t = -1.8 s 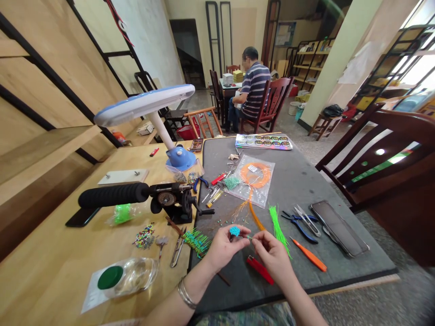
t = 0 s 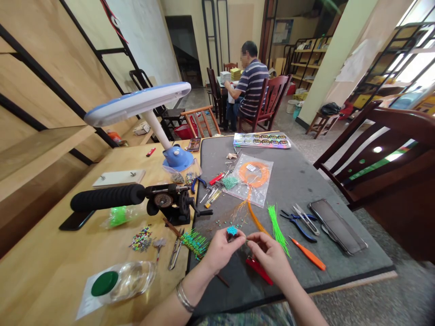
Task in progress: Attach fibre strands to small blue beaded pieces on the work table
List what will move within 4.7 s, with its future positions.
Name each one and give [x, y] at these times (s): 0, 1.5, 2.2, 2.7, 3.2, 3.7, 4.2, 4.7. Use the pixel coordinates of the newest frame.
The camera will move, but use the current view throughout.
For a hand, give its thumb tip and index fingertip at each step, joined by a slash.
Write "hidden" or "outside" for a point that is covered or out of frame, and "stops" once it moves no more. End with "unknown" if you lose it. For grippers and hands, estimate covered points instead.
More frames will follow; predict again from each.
blue beaded piece: [232, 232] [233, 233] [236, 233] [238, 236] [241, 240] [243, 239] [244, 241] [240, 238]
orange-handled awl: [309, 254] [258, 252] [253, 254] [254, 253] [256, 251] [260, 253] stops
left hand: [246, 237]/[246, 240] [244, 235]/[241, 242] [246, 238]/[244, 242] [247, 239]/[245, 245] stops
right hand: [250, 240]/[248, 242] [254, 250]/[255, 258] [254, 253]/[247, 247] [256, 254]/[248, 248] [255, 251]/[249, 246] [262, 257]/[251, 252] [256, 252]/[252, 251] [256, 253]/[252, 254]

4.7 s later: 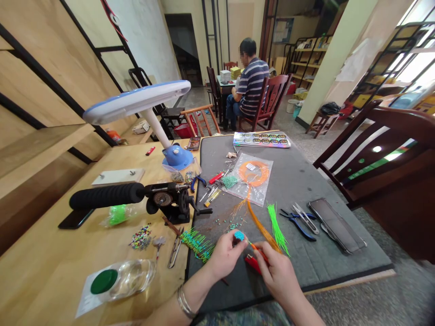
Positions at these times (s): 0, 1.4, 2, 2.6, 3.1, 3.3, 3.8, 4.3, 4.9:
blue beaded piece: [239, 236] [248, 257] [245, 249] [238, 243] [235, 242] [235, 241] [231, 240] [228, 233] [231, 234]
orange-handled awl: [259, 252] [271, 274] [269, 264] [305, 261] stops
silver thread snips: [306, 219] [306, 219] [306, 219] [306, 217] [307, 220] [300, 238] [298, 246] stops
blue-handled long-nose pliers: [298, 222] [298, 222] [298, 222] [298, 222] [298, 222] [298, 222] [295, 218] [305, 227] [261, 256]
left hand: [249, 240]/[246, 245] [261, 267]/[262, 267] [257, 258]/[256, 261] [252, 252]/[251, 254] [249, 251]/[248, 252] [249, 250]/[249, 252] [246, 249]/[246, 251] [246, 242]/[245, 244] [247, 243]/[246, 241]
right hand: [256, 252]/[251, 252] [265, 270]/[264, 278] [268, 263]/[264, 267] [307, 233]/[307, 230] [309, 225]/[309, 228] [307, 243]/[308, 246] [296, 223]/[296, 213] [292, 227]/[293, 219] [262, 264]/[263, 266]

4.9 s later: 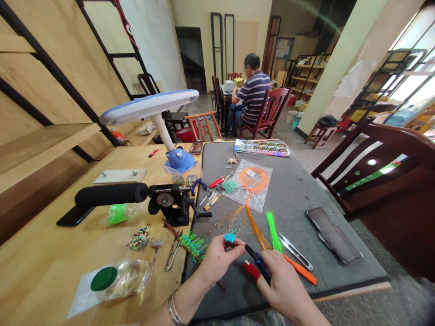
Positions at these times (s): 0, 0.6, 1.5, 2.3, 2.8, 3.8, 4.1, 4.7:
blue beaded piece: [230, 238] [232, 237] [241, 249] [242, 255] [240, 253] [235, 245] [238, 249] [237, 249]
silver thread snips: [296, 253] [296, 253] [296, 253] [296, 253] [296, 253] [266, 262] [254, 259] [265, 253]
blue-handled long-nose pliers: [259, 261] [261, 263] [263, 259] [277, 284] [304, 237] stops
left hand: [246, 247]/[245, 246] [248, 249]/[248, 242] [253, 258]/[253, 261] [254, 257]/[255, 248] [253, 259]/[252, 264] [251, 249]/[248, 253] [254, 253]/[249, 255] [252, 253]/[250, 258]
right hand: [259, 270]/[260, 272] [259, 273]/[263, 281] [261, 271]/[259, 271] [270, 294]/[266, 292] [303, 240]/[305, 236] [261, 262]/[260, 257] [252, 262]/[251, 266] [260, 256]/[260, 268]

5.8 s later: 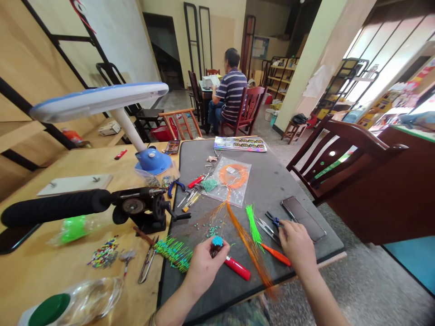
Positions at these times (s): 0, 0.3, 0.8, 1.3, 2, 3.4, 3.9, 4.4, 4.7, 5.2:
blue beaded piece: [217, 242] [212, 240] [212, 241] [220, 251] [221, 251] [213, 246] [216, 243] [210, 243] [214, 248] [214, 249]
red lighter: [238, 268] [238, 268] [240, 248] [237, 257] [235, 256] [228, 266] stops
left hand: [229, 245]/[227, 253] [224, 243]/[223, 251] [219, 244]/[220, 250] [221, 253]/[226, 256] [221, 253]/[225, 256] [222, 248]/[224, 249] [224, 249]/[220, 249] [224, 253]/[223, 246] [224, 252]/[225, 254] [227, 255]/[225, 256]
right hand: [279, 227]/[277, 223] [263, 244]/[259, 244] [236, 252]/[234, 258] [236, 237]/[234, 265] [235, 237]/[234, 264] [229, 266]/[226, 255] [231, 253]/[222, 248] [233, 251]/[230, 252] [234, 253]/[231, 255] [233, 259]/[227, 256]

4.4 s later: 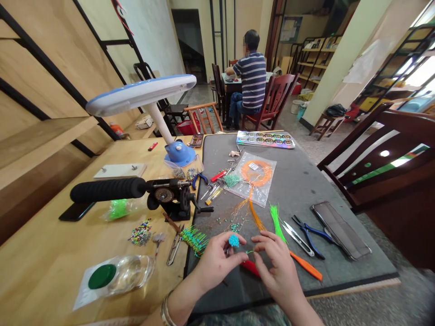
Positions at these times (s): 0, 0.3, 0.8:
left hand: [248, 254]/[247, 246] [248, 253]/[249, 256] [252, 257]/[248, 257]

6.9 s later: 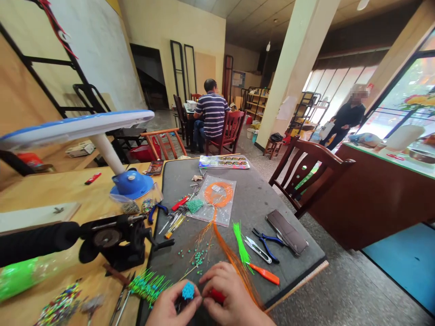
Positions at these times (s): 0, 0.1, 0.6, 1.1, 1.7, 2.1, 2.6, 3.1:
blue beaded piece: hidden [187, 289] [164, 283] [163, 285] [163, 289] [159, 294] [184, 280] [229, 263]
red lighter: [217, 295] [217, 295] [217, 295] hidden hidden hidden [220, 296] [213, 313]
right hand: [210, 300]/[204, 301] [210, 297]/[204, 300] [206, 308]/[200, 314] [196, 319]/[195, 325] [188, 312]/[186, 316] [183, 302]/[177, 303] [221, 299]/[224, 295] [230, 300]/[228, 300]

